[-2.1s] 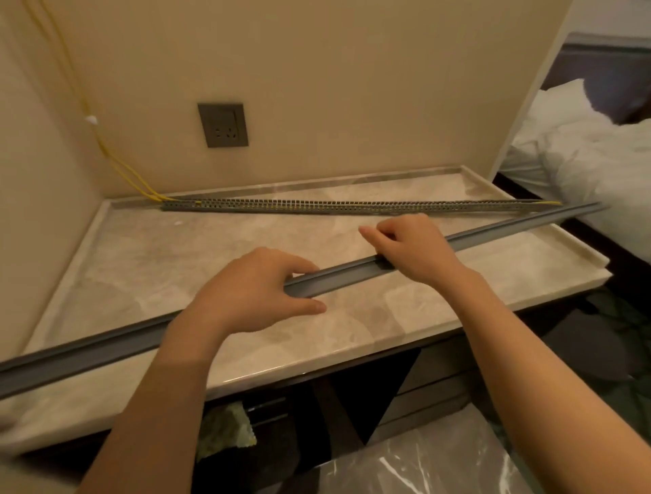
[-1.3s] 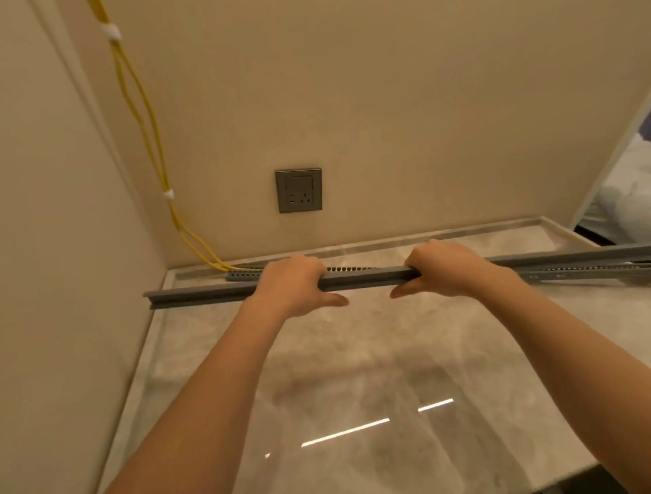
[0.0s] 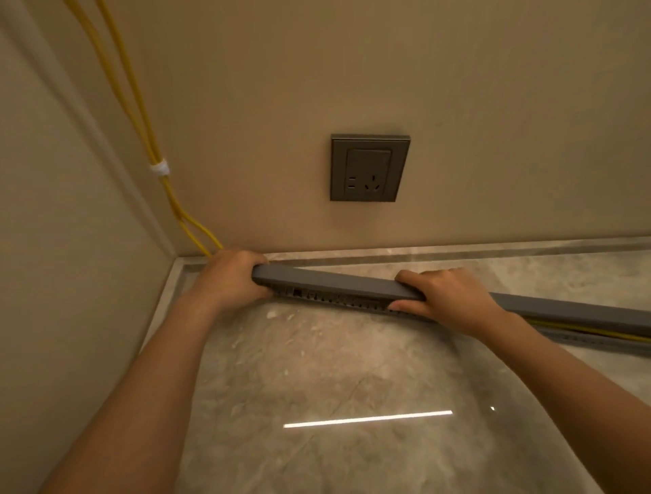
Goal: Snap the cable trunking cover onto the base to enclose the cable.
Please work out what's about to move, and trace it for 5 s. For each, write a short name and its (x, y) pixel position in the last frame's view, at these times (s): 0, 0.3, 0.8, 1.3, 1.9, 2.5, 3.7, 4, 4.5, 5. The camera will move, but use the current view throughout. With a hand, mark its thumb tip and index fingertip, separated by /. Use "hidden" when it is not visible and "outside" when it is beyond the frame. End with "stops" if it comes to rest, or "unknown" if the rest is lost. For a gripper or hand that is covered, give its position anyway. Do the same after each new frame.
gray trunking cover: (503, 304) (507, 317) (499, 354) (505, 374) (510, 385) (524, 384) (476, 383) (472, 385) (432, 372) (449, 383)
gray slotted trunking base: (381, 307) (415, 350) (404, 404) (384, 390) (349, 385) (363, 379) (308, 380) (297, 379) (463, 401) (480, 409)
left hand: (273, 292)/(272, 274) (261, 321)/(256, 305) (241, 375)/(235, 347) (157, 380)/(148, 349) (187, 342)/(195, 375) (181, 331)/(194, 334) (181, 333)/(191, 330) (183, 330)/(194, 330) (176, 330)/(187, 331) (180, 333)/(188, 334)
right hand: (395, 306)/(397, 283) (389, 324)/(393, 300) (361, 364)/(350, 329) (352, 371)/(348, 341) (350, 394)/(359, 357) (357, 371)/(362, 350) (267, 363)/(232, 330) (264, 369)/(231, 334) (246, 359)/(233, 340) (248, 358)/(235, 351)

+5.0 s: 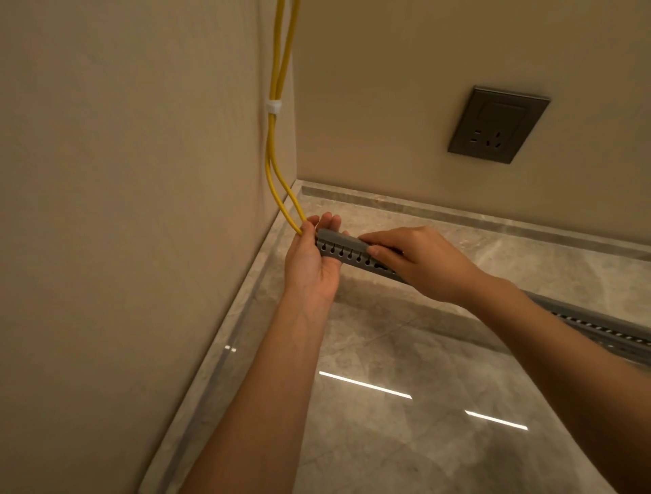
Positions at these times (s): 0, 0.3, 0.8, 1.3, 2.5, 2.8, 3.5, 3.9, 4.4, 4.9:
gray trunking cover: (539, 299) (518, 292) (502, 300) (496, 295) (506, 292) (516, 290) (526, 295) (529, 298) (542, 305) (540, 283)
gray slotted trunking base: (565, 323) (533, 311) (502, 314) (496, 309) (515, 308) (526, 307) (535, 311) (527, 312) (540, 319) (538, 298)
left hand: (311, 220)/(322, 218) (311, 217)/(322, 216) (336, 234)/(338, 241) (328, 238)/(349, 254) (335, 263)/(342, 232) (349, 246)/(346, 236) (354, 249)/(355, 250) (351, 249)/(353, 247) (333, 245)/(331, 240) (320, 240)/(317, 236)
right hand: (368, 244)/(353, 240) (354, 269)/(350, 237) (374, 278)/(365, 260) (367, 271)/(365, 270) (368, 254)/(357, 247) (370, 254)/(361, 242) (379, 251)/(378, 253) (379, 252)/(371, 251) (416, 278)/(409, 260) (408, 265)/(403, 246)

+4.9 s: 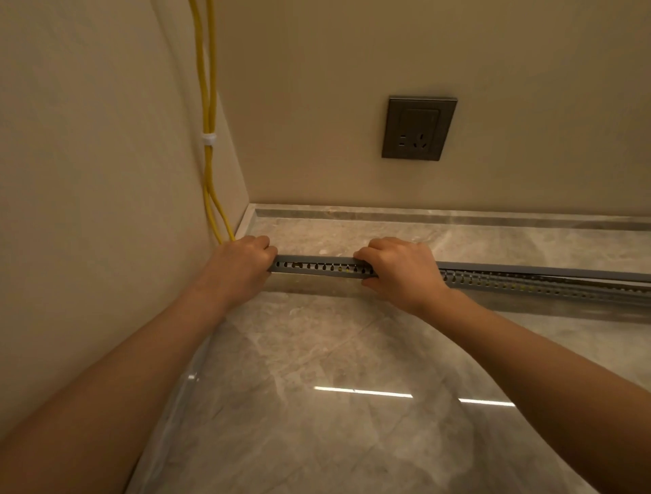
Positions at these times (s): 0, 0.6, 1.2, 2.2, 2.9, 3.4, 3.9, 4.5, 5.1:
gray trunking cover: (478, 267) (471, 267) (480, 269) (500, 273) (531, 274) (541, 276) (545, 275) (581, 283) (576, 277)
gray slotted trunking base: (478, 281) (471, 280) (480, 283) (503, 285) (537, 288) (550, 289) (553, 287) (588, 296) (581, 290)
left hand: (273, 259)/(271, 255) (346, 274)/(345, 255) (352, 275)/(344, 258) (360, 276)/(354, 270) (402, 278)/(390, 265) (402, 281)/(389, 269) (416, 275)/(423, 272) (407, 278)/(413, 274) (415, 272)/(412, 267)
right hand: (360, 270)/(353, 252) (355, 274)/(349, 259) (373, 277)/(366, 261) (403, 280)/(403, 266) (437, 281)/(429, 266) (450, 281)/(447, 271) (446, 287)/(443, 273) (486, 291)/(475, 272) (499, 290)/(497, 277)

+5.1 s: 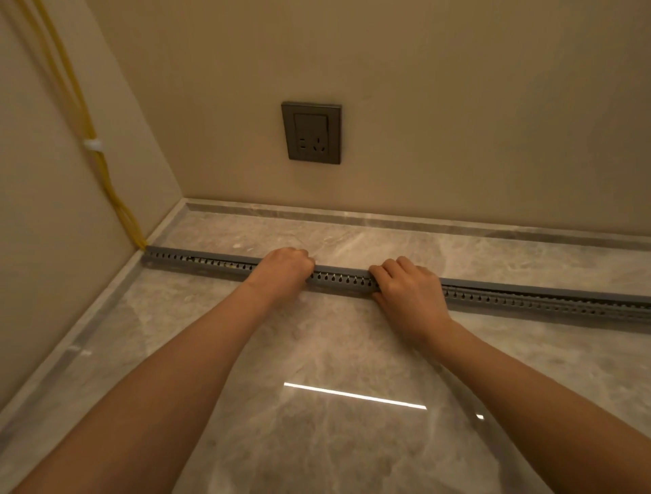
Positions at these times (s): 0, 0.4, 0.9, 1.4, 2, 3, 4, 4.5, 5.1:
gray trunking cover: (450, 282) (448, 284) (455, 284) (408, 278) (406, 280) (442, 287) (429, 287) (429, 288) (422, 285)
gray slotted trunking base: (453, 295) (451, 295) (460, 295) (408, 288) (407, 290) (441, 297) (424, 298) (425, 299) (417, 295)
left hand: (304, 270)/(307, 265) (316, 276)/(315, 265) (364, 274)/(358, 270) (366, 281)/(358, 269) (377, 283)/(379, 272) (425, 293)/(417, 282) (484, 293)/(475, 286) (480, 297)/(473, 292) (479, 296)/(470, 292)
right hand: (381, 291)/(381, 278) (376, 296)/(380, 279) (369, 284)/(371, 269) (419, 293)/(417, 273) (419, 294)/(419, 277) (503, 315)/(499, 285) (503, 303)/(505, 293) (553, 322)/(551, 297) (557, 311)/(551, 295)

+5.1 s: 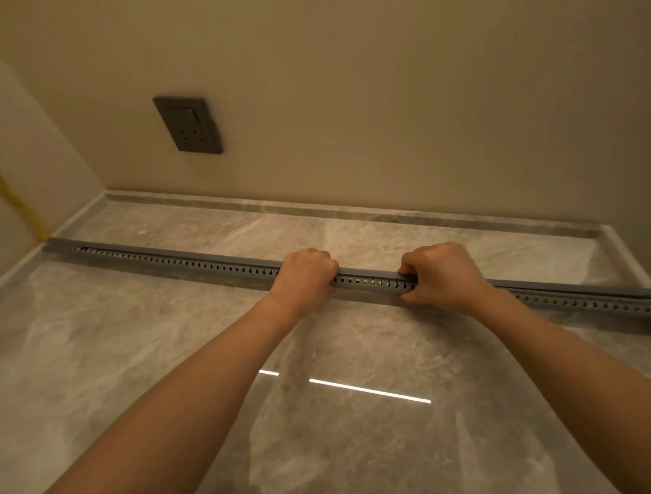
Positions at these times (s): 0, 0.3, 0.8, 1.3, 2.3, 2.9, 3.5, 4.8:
gray trunking cover: (275, 264) (281, 265) (307, 266) (304, 268) (318, 270) (331, 267) (341, 273) (386, 275)
gray slotted trunking base: (270, 273) (278, 274) (306, 276) (303, 277) (315, 280) (329, 277) (340, 282) (385, 285)
left hand: (330, 274)/(327, 270) (347, 280)/(346, 270) (399, 280)/(387, 271) (402, 280)/(383, 274) (395, 283)/(386, 276) (407, 286)/(400, 273) (435, 288)/(423, 277) (479, 317)/(481, 309)
right hand: (400, 287)/(400, 273) (397, 288)/(397, 273) (391, 293)/(403, 272) (394, 283)/(405, 275) (436, 295)/(432, 273) (437, 292)/(433, 274) (477, 304)/(470, 281) (518, 301)/(508, 287)

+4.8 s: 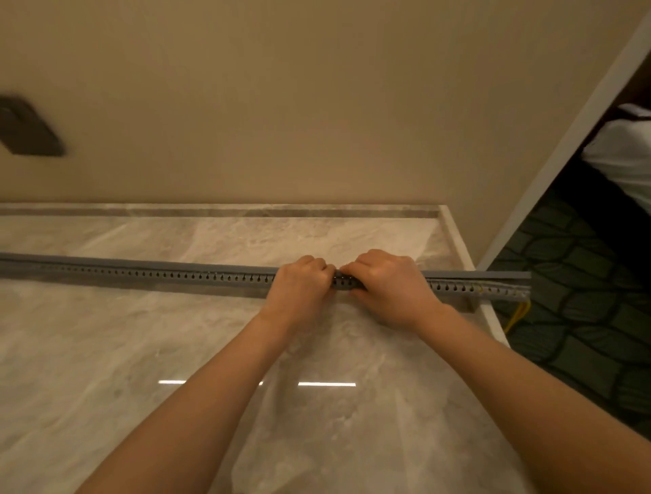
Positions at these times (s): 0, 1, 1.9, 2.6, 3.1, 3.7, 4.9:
gray trunking cover: (224, 268) (226, 272) (261, 273) (268, 277) (293, 263) (309, 277) (316, 274)
gray slotted trunking base: (224, 278) (227, 282) (261, 282) (267, 286) (293, 272) (309, 287) (314, 283)
left hand: (323, 298)/(319, 290) (349, 285)/(346, 269) (380, 282)/(372, 267) (389, 283)/(372, 273) (437, 279)/(419, 262) (443, 288)/(417, 272) (440, 279)/(439, 281)
right hand: (347, 280)/(343, 267) (388, 285)/(390, 271) (431, 287)/(425, 268) (446, 286)/(443, 271) (447, 280)/(444, 267) (491, 290)/(507, 273) (502, 294)/(516, 282)

